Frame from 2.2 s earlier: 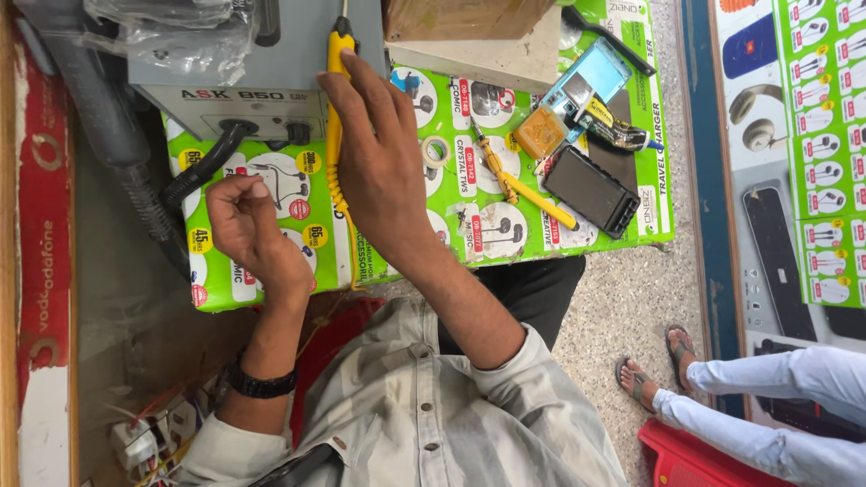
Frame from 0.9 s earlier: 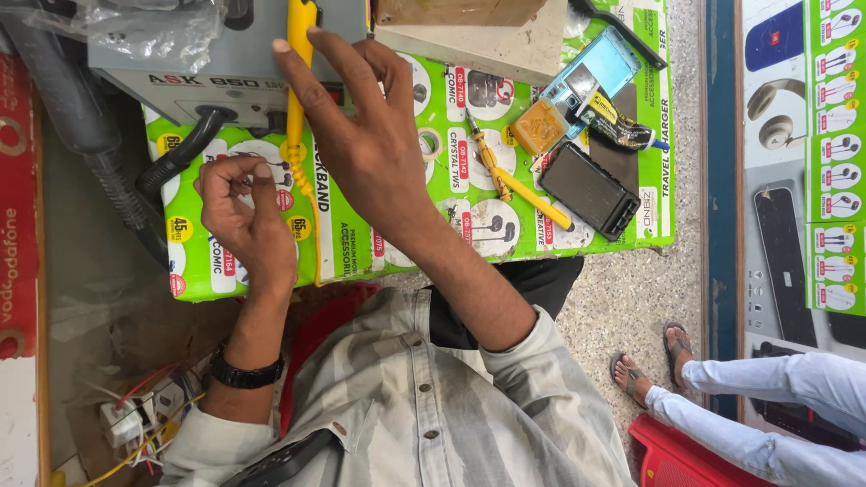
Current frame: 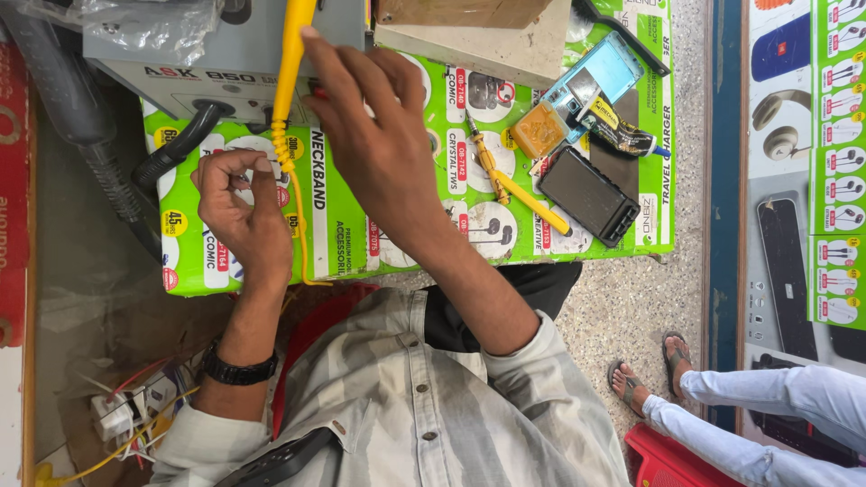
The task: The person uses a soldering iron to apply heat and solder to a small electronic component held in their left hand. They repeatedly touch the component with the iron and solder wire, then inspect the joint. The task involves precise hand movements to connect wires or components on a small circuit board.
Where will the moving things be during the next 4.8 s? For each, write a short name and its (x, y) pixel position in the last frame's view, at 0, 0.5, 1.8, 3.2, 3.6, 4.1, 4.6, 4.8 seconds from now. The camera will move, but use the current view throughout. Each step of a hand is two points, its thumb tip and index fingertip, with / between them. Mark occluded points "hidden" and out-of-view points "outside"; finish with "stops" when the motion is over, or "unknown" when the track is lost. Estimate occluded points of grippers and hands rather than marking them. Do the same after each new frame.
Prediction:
yellow soldering iron: (299, 16) (289, 159) stops
yellow utility knife: (532, 203) (532, 203) (532, 203) (532, 203) (525, 207) (548, 233) (521, 212) (534, 218)
left hand: (268, 164)/(264, 166) (254, 171)/(246, 174) (433, 245)/(443, 230) (432, 234)/(430, 228) (426, 232)/(427, 221) (431, 243)/(433, 216) (423, 242)/(429, 223) (420, 245)/(428, 221)
right hand: (317, 103)/(320, 46) (437, 204)/(472, 192) (581, 273)/(602, 275) (566, 217)/(582, 207) (529, 201)/(535, 191) (483, 204)/(499, 190) (525, 217)/(535, 205) (541, 223)/(551, 215)

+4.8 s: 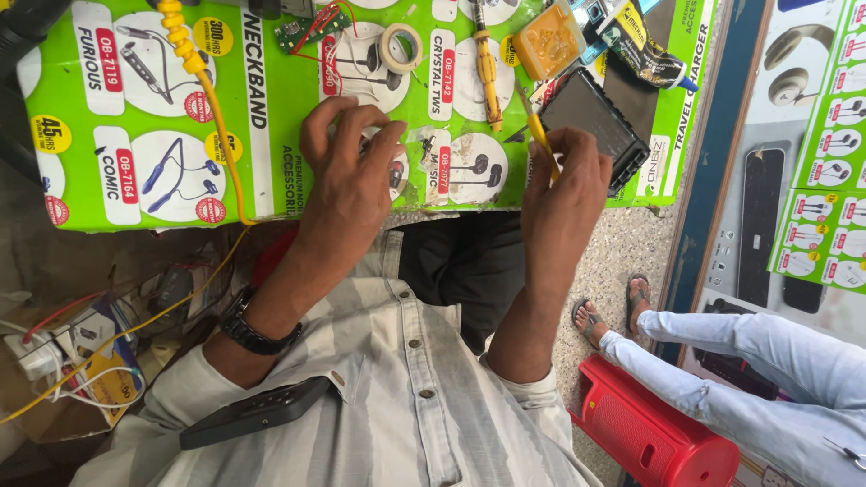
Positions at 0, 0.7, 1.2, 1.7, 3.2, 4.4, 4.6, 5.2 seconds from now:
yellow utility knife: (540, 137) (479, 252) (523, 217) (484, 232) (429, 253) (524, 140) (542, 140) (586, 172)
left hand: (387, 163)/(398, 131) (372, 162)/(381, 124) (374, 162)/(383, 120) (375, 156)/(381, 130) (375, 156)/(376, 131) (386, 153)/(392, 142) (391, 158)/(397, 147) (396, 161)/(392, 151)
right hand: (537, 145)/(551, 135) (482, 223)/(497, 190) (500, 209)/(483, 190) (458, 192)/(461, 192) (416, 199)/(427, 202) (469, 174)/(488, 153) (420, 180)/(441, 154) (457, 161)/(464, 148)

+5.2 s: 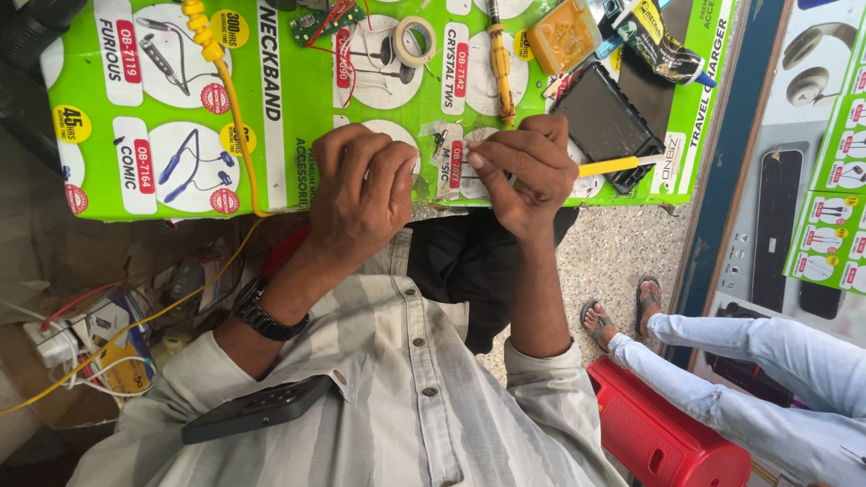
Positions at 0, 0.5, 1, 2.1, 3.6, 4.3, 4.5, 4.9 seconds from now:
yellow soldering iron: (193, 8) (193, 8) (193, 8) (193, 8) (193, 8) (193, 8) (426, 73) (683, 144)
tiny electronic component: hidden hidden hidden (487, 217) (495, 254) hidden hidden hidden
left hand: (410, 157)/(407, 146) (415, 162)/(414, 153) (420, 181)/(424, 171) (484, 228)/(489, 210) (487, 263)/(485, 254) (273, 235)/(266, 232) (229, 214)/(222, 210) (375, 165)/(375, 159)
right hand: (470, 157)/(478, 144) (443, 181)/(464, 158) (466, 192)/(482, 170) (473, 228)/(493, 211) (488, 249)/(502, 243) outside unknown

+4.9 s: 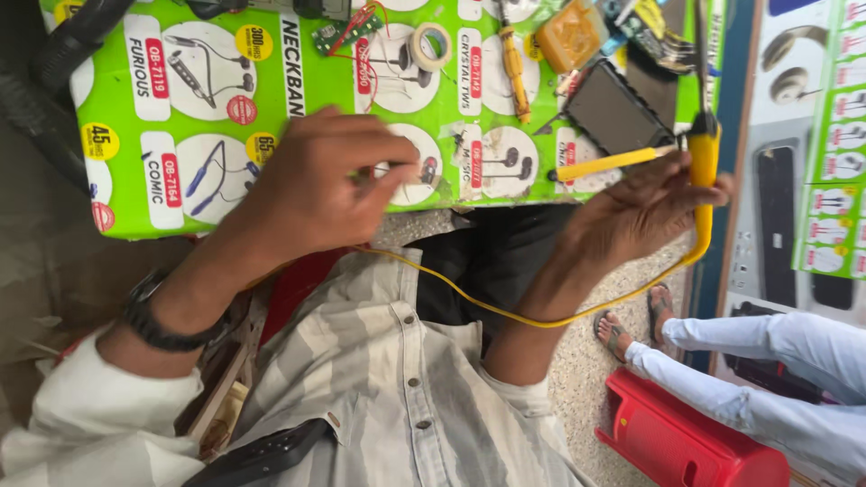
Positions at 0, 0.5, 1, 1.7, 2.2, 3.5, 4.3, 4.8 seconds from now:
yellow soldering iron: (704, 142) (663, 191) (636, 215) (615, 216) (618, 208) (598, 209) stops
left hand: (402, 171)/(402, 165) (459, 141)/(456, 135) (451, 152)/(438, 144) (448, 149)/(430, 141) (441, 151)/(428, 145) (438, 157)/(430, 150) stops
right hand: (722, 200)/(727, 167) (707, 209)/(678, 192) (694, 220)/(658, 218) (666, 222)/(653, 221) (656, 227)/(668, 207) (643, 215)/(652, 207) stops

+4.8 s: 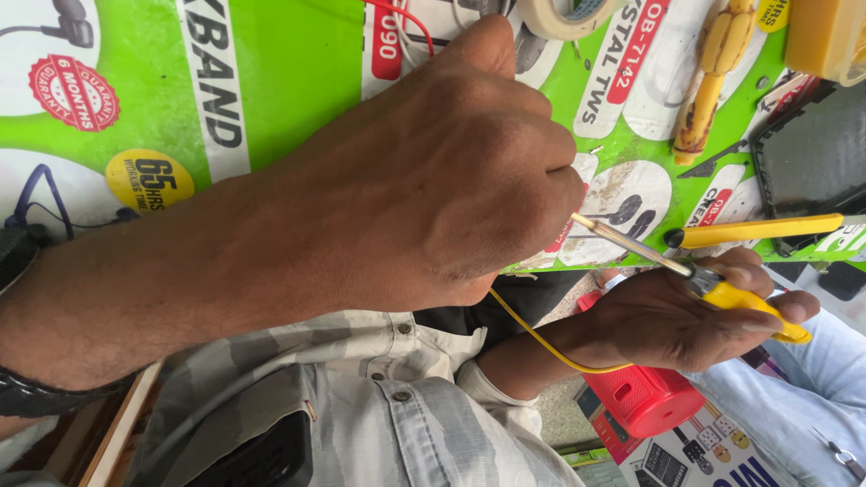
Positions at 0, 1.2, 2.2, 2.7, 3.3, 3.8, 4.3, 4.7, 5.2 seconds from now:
yellow soldering iron: (714, 288) (704, 286) (736, 298) (730, 296) (731, 295) (722, 295) (711, 293) stops
left hand: (505, 224)/(498, 219) (508, 221)/(502, 214) (534, 219)/(513, 208) (533, 213)/(525, 198) (532, 196)/(528, 191) (524, 214)/(508, 206) (525, 212)/(503, 205) stops
right hand: (787, 326)/(791, 289) (770, 316)/(792, 298) (788, 332)/(777, 301) (790, 330)/(768, 300) (787, 325)/(776, 301) (772, 327)/(786, 296) (752, 335)/(807, 302) (768, 334)/(817, 302) (772, 334)/(824, 303)

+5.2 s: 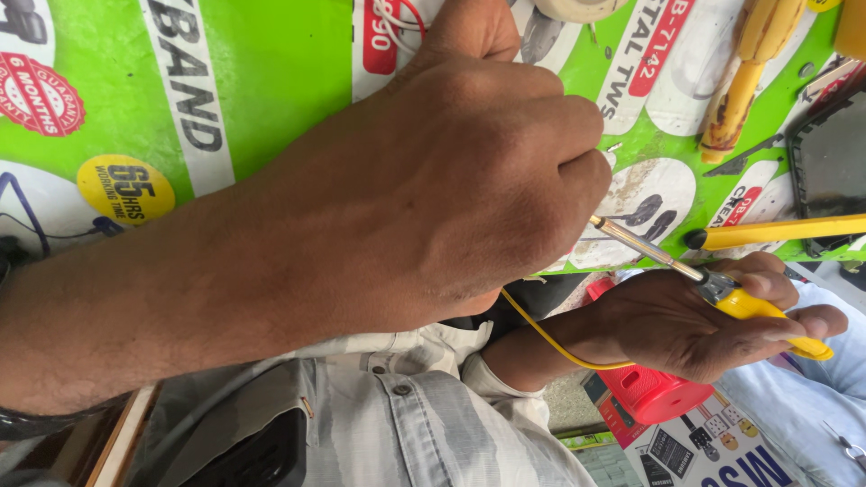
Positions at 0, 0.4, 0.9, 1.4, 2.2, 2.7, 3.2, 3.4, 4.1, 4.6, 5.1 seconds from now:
yellow soldering iron: (727, 295) (723, 293) (720, 294) (723, 296) (722, 297) (720, 292) (714, 299) (702, 305) (778, 308) (740, 305) (724, 300)
left hand: (541, 217)/(515, 214) (531, 226)/(521, 210) (529, 224)/(519, 213) (524, 225)/(510, 217) (517, 234)/(507, 221) (512, 228)/(504, 225) (516, 231)/(512, 225) (512, 238)/(513, 223) (537, 216)/(504, 219) stops
right hand: (794, 342)/(851, 309) (790, 337)/(815, 301) (789, 331)/(808, 305) (790, 333)/(819, 301) (789, 339)/(836, 304) (786, 330)/(814, 307) (770, 333)/(801, 317) (755, 347)/(787, 315) (823, 345)/(823, 308) (797, 345)/(816, 315) (773, 347)/(826, 313)

